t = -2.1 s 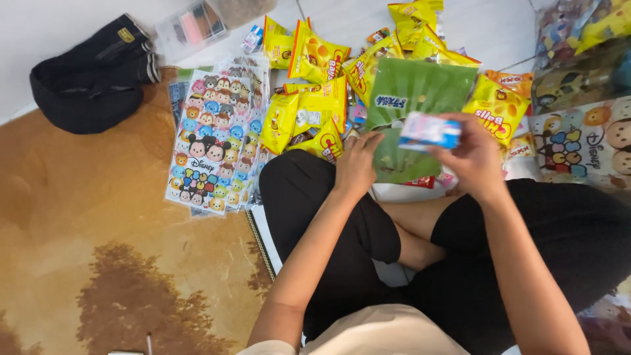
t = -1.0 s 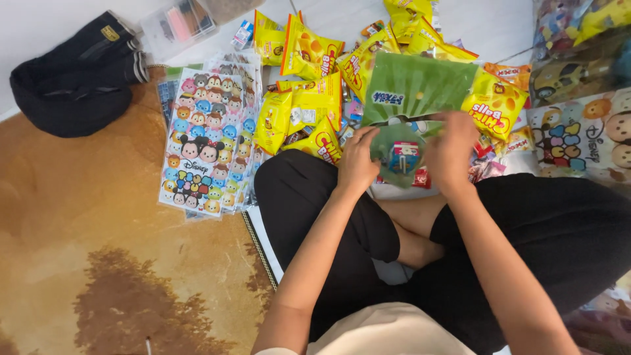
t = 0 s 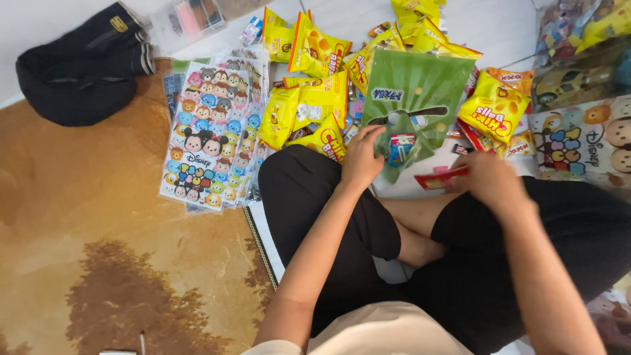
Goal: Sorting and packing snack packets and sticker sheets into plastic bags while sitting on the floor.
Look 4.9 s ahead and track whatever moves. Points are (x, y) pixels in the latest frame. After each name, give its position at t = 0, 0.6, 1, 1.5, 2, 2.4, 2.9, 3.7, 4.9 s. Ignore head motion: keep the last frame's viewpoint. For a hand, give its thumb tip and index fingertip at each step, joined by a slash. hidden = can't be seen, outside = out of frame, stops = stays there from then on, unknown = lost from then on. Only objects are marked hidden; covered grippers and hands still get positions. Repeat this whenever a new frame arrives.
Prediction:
red snack packet: (441, 178) (395, 143) (392, 144) (392, 144) hidden hidden hidden hidden hidden
long red and orange wafer packet: (473, 137) (473, 137) (464, 134) (449, 129) (431, 123) (393, 148) (388, 155) stops
right hand: (450, 189)/(453, 172) (391, 149)/(399, 144) (456, 135)/(455, 132) (452, 141)/(458, 129) (447, 125)/(450, 103) (398, 160)/(390, 140) (458, 158)/(461, 145) (450, 134)/(446, 125) (431, 157)/(419, 155)

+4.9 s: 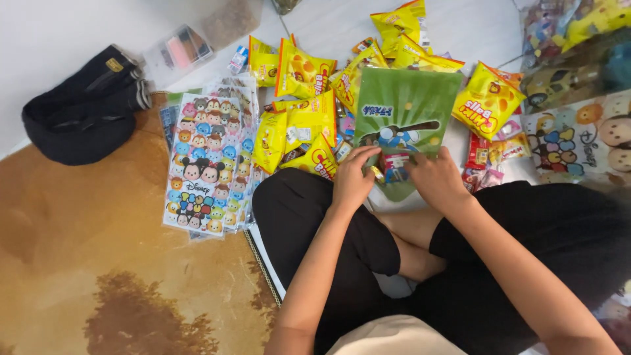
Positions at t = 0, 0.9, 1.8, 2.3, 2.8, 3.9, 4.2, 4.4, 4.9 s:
green Doraemon plastic bag: (404, 122) (406, 127) (405, 121) (403, 123) (400, 123) (409, 126) (403, 137) (403, 132) (407, 121)
yellow Chiki Balls snack bag: (487, 101) (487, 101) (487, 101) (487, 101) (487, 101) (508, 81) (539, 68) (497, 104) (429, 156)
small pink and white snack packet: (509, 129) (511, 125) (403, 168) (401, 173) (401, 173) (401, 173) (401, 173) (401, 173) hidden
right hand: (423, 169)/(411, 168) (477, 156)/(507, 135) (407, 178)/(418, 165) (408, 162)/(415, 151) (407, 159)/(413, 153) (489, 88)/(486, 86) (519, 83)/(523, 69) (476, 127)/(473, 103) (417, 175)/(431, 150)

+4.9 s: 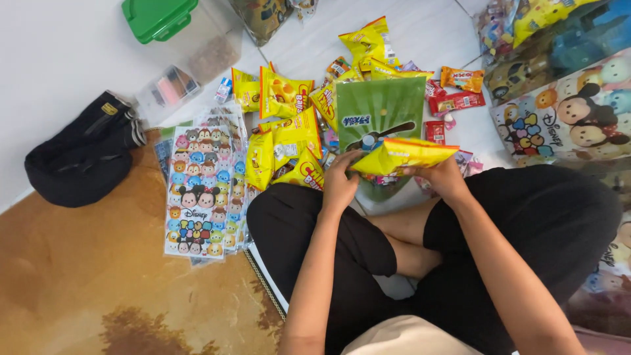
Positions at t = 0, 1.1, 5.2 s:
yellow Chiki Balls snack bag: (404, 157) (397, 167) hidden
Disney Tsum Tsum plastic bag: (197, 191) (197, 191) (186, 164)
left hand: (356, 171)/(361, 152) (351, 169)/(345, 160) (233, 176)/(233, 174)
right hand: (399, 176)/(408, 152) (420, 173)/(426, 145) (456, 188)/(449, 176)

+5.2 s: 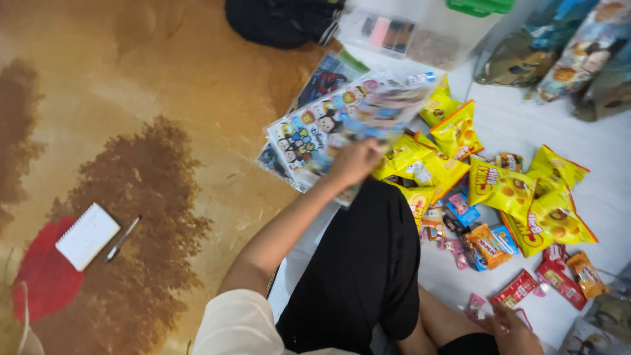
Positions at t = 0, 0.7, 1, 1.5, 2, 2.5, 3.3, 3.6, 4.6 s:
Disney Tsum Tsum plastic bag: (380, 116) (536, 261) (526, 266) (501, 271) (541, 246) (551, 244) (566, 255) (555, 255) (548, 273)
left hand: (383, 156)/(381, 153) (465, 221)/(480, 231) (469, 264)/(486, 214) (462, 260)/(484, 259) (464, 245)/(482, 244) (474, 241)/(467, 231) (487, 255)/(495, 256) (472, 245)/(484, 260) (440, 210)/(451, 204)
right hand: (499, 347)/(502, 332) (516, 320)/(530, 303) (497, 306)/(524, 301) (490, 306)/(488, 312) (544, 300)/(539, 280) (524, 282)/(534, 276) (491, 276)/(503, 275) (482, 288)/(491, 288) (498, 318)/(504, 294)

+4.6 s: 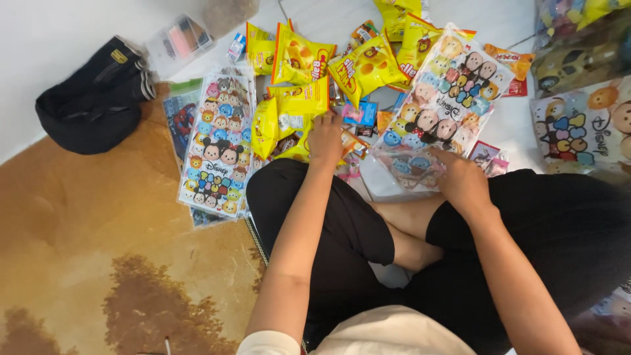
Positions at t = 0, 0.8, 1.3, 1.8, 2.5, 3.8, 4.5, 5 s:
Disney Tsum Tsum plastic bag: (446, 104) (444, 101) (449, 103) (447, 107) (443, 105) (457, 109) (456, 107) (446, 104)
small blue and white milk carton: hidden (377, 136) (400, 150) (417, 161) (412, 168) stops
orange and white snack packet: (354, 145) (354, 145) (354, 145) (354, 145) (354, 141) (403, 151) hidden hidden
left hand: (336, 133)/(340, 120) (371, 117)/(376, 93) (402, 159)/(407, 163) (405, 171)/(412, 155) (361, 155)/(342, 140) (401, 157)/(396, 157) (392, 164)/(383, 150) (382, 162)/(371, 133)
right hand: (442, 177)/(432, 153) (434, 171)/(421, 147) (429, 175)/(422, 144) (430, 170)/(425, 149) (430, 168)/(427, 147) (440, 170)/(436, 147) (445, 168)/(441, 144) (441, 171)/(436, 140)

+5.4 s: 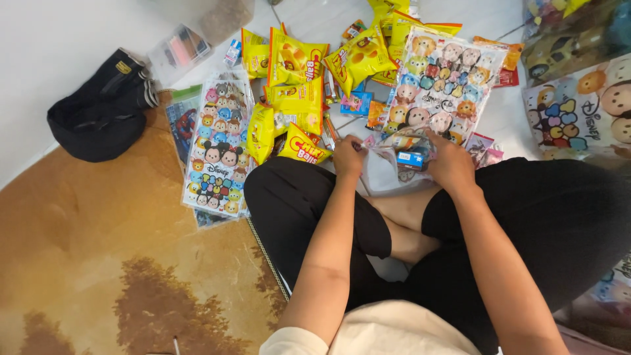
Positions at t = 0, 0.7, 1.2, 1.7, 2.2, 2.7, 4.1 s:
Disney Tsum Tsum plastic bag: (440, 97) (443, 99) (444, 99) (418, 99) (423, 102) stops
small pink candy packet: (359, 145) (419, 142) hidden hidden hidden hidden hidden
left hand: (366, 151)/(360, 146) (412, 141)/(412, 140) (388, 150)/(400, 134) (373, 151)/(382, 135) (357, 173)/(350, 155) (354, 163)/(355, 153) (346, 148)/(337, 136)
right hand: (437, 162)/(428, 134) (438, 158)/(435, 129) (429, 162)/(426, 132) (419, 159)/(398, 144) (420, 159)/(410, 140) (416, 163)/(409, 139) (413, 163)/(411, 138)

